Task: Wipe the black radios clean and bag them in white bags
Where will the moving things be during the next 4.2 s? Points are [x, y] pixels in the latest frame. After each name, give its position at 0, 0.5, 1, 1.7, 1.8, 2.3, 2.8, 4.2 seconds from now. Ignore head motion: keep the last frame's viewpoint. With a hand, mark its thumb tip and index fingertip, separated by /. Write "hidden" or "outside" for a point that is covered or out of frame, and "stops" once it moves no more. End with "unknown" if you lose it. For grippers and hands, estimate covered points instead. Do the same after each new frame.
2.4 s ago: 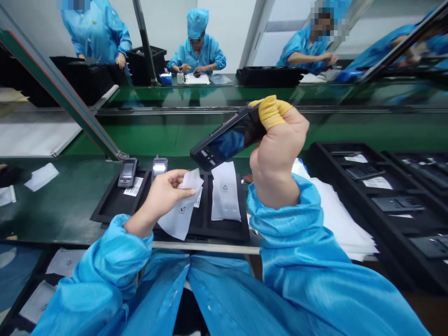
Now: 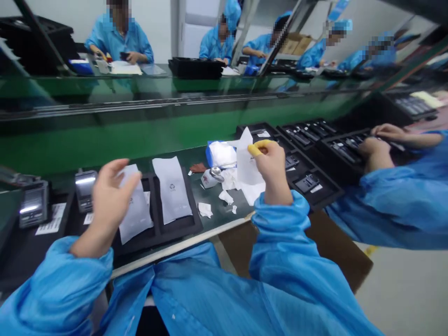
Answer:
white bag with recycling mark: [246, 159] [111, 212] [89, 239] [86, 234] [87, 236] [97, 233] [105, 232] [90, 222]
black radio: [86, 189] [86, 189] [89, 187] [45, 169] [55, 175] [60, 172] [71, 169] [82, 210]
left hand: [144, 170]/[130, 163] [89, 194]/[98, 188] [67, 223]/[69, 228] [58, 223]/[62, 224] [59, 222]/[64, 223] [73, 222]/[73, 226] [72, 221]/[80, 228] [50, 197]/[73, 198]
right hand: [247, 150]/[248, 150] [101, 191]/[109, 182] [77, 175]/[84, 175] [53, 126]/[57, 127] [59, 130]/[64, 132] [73, 127]/[72, 131] [86, 127]/[82, 129] [66, 181]/[68, 182]

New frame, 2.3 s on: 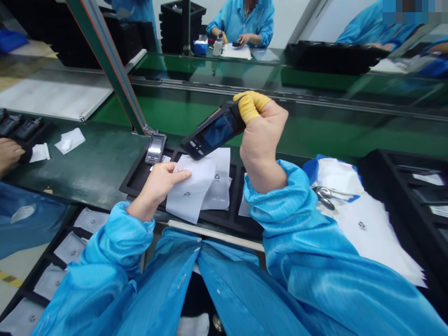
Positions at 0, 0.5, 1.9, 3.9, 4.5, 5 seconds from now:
white bag with recycling mark: [189, 189] [196, 191] [196, 179] [184, 176] stops
white bag with recycling mark: hidden hidden hidden [412, 231] [202, 161] [124, 183]
black radio: [214, 131] [213, 131] [205, 168] hidden hidden hidden
black radio: [155, 148] [155, 148] [155, 148] [155, 148] [155, 148] [150, 139]
left hand: [195, 174]/[185, 175] [200, 173]/[190, 180] [202, 149]/[200, 155] [213, 151]/[207, 133] [206, 152]/[209, 159] [136, 160]/[141, 161]
right hand: [241, 93]/[232, 97] [241, 97]/[233, 97] [206, 139]/[202, 141] outside/[447, 216] [219, 175]/[223, 182] [167, 138]/[171, 138]

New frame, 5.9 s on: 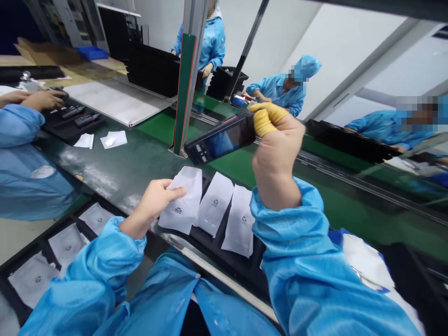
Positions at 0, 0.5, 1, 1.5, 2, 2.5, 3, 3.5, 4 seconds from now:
white bag with recycling mark: [182, 201] [184, 213] [184, 211] [192, 205] [201, 171] [195, 178] [182, 187] stops
black radio: [223, 139] [219, 163] [220, 168] [206, 181] hidden hidden hidden hidden hidden
black foam tray of bagged radios: [59, 250] [59, 250] [59, 250] [59, 250] [59, 250] [59, 250] [48, 260] [84, 247] [108, 239]
left hand: [191, 192]/[183, 191] [190, 190]/[185, 201] [192, 190]/[187, 200] [202, 177]/[192, 190] [210, 139]/[205, 159] [195, 184]/[190, 171] [38, 244]/[33, 241] unknown
right hand: [256, 110]/[245, 110] [231, 133]/[228, 134] [230, 138]/[227, 140] [208, 158]/[206, 157] [251, 153]/[248, 143] [215, 181]/[213, 175] [137, 266]/[131, 257] [140, 276]/[138, 275] [148, 252]/[151, 255]

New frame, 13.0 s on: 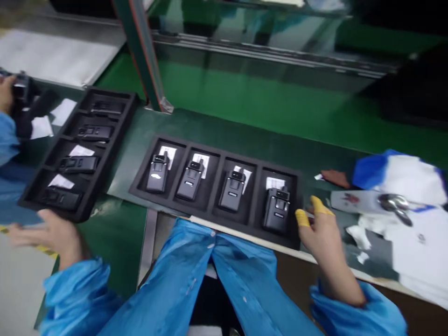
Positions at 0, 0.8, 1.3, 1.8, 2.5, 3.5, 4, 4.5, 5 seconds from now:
black radio: [277, 209] [277, 209] [277, 209] [276, 194] [279, 190] [297, 199] [299, 199] [287, 172] [292, 173]
black radio: [232, 189] [232, 189] [232, 189] [242, 178] [246, 182] [252, 181] [264, 185] [258, 171] [253, 160]
left hand: [69, 199]/[44, 197] [235, 188]/[224, 166] [244, 196]/[243, 166] [266, 194]/[240, 163] [265, 202]/[244, 170] [265, 176]/[261, 171] [287, 215]/[258, 157] unknown
right hand: [297, 212]/[305, 197] [283, 218]/[293, 211] [267, 218]/[273, 201] [272, 216]/[275, 198] [273, 195]/[280, 182] [300, 197]/[296, 192] [303, 197]/[293, 193] [293, 172]/[306, 160] [199, 187]/[206, 176]

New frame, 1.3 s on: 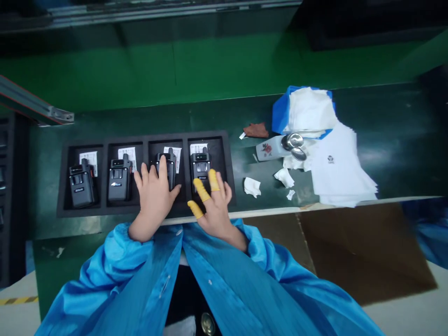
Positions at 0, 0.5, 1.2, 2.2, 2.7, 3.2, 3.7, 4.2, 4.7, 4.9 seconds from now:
black radio: [201, 171] [196, 173] [200, 168] [211, 172] [212, 171] [209, 144] [206, 146] stops
black radio: [167, 169] [163, 171] [169, 172] [155, 176] [173, 173] [171, 159] [170, 148] stops
black radio: [119, 180] [119, 180] [119, 180] [119, 180] [119, 180] [119, 180] [119, 180] [117, 176] [128, 174] [127, 169]
black radio: [82, 184] [82, 184] [82, 184] [82, 184] [82, 184] [82, 184] [82, 184] [91, 178] [77, 183] [74, 187]
left hand: [176, 185]/[161, 158] [174, 183]/[152, 158] [179, 189]/[162, 162] [143, 173]/[158, 163] [181, 201]/[158, 147] unknown
right hand: [195, 199]/[198, 180] [197, 196]/[199, 177] [193, 176]/[202, 159] [214, 169]/[204, 168] [215, 168]/[205, 168] [210, 144]/[221, 127] [126, 196]/[134, 180] [104, 199]/[120, 172] [111, 185]/[126, 164] [116, 186]/[125, 164]

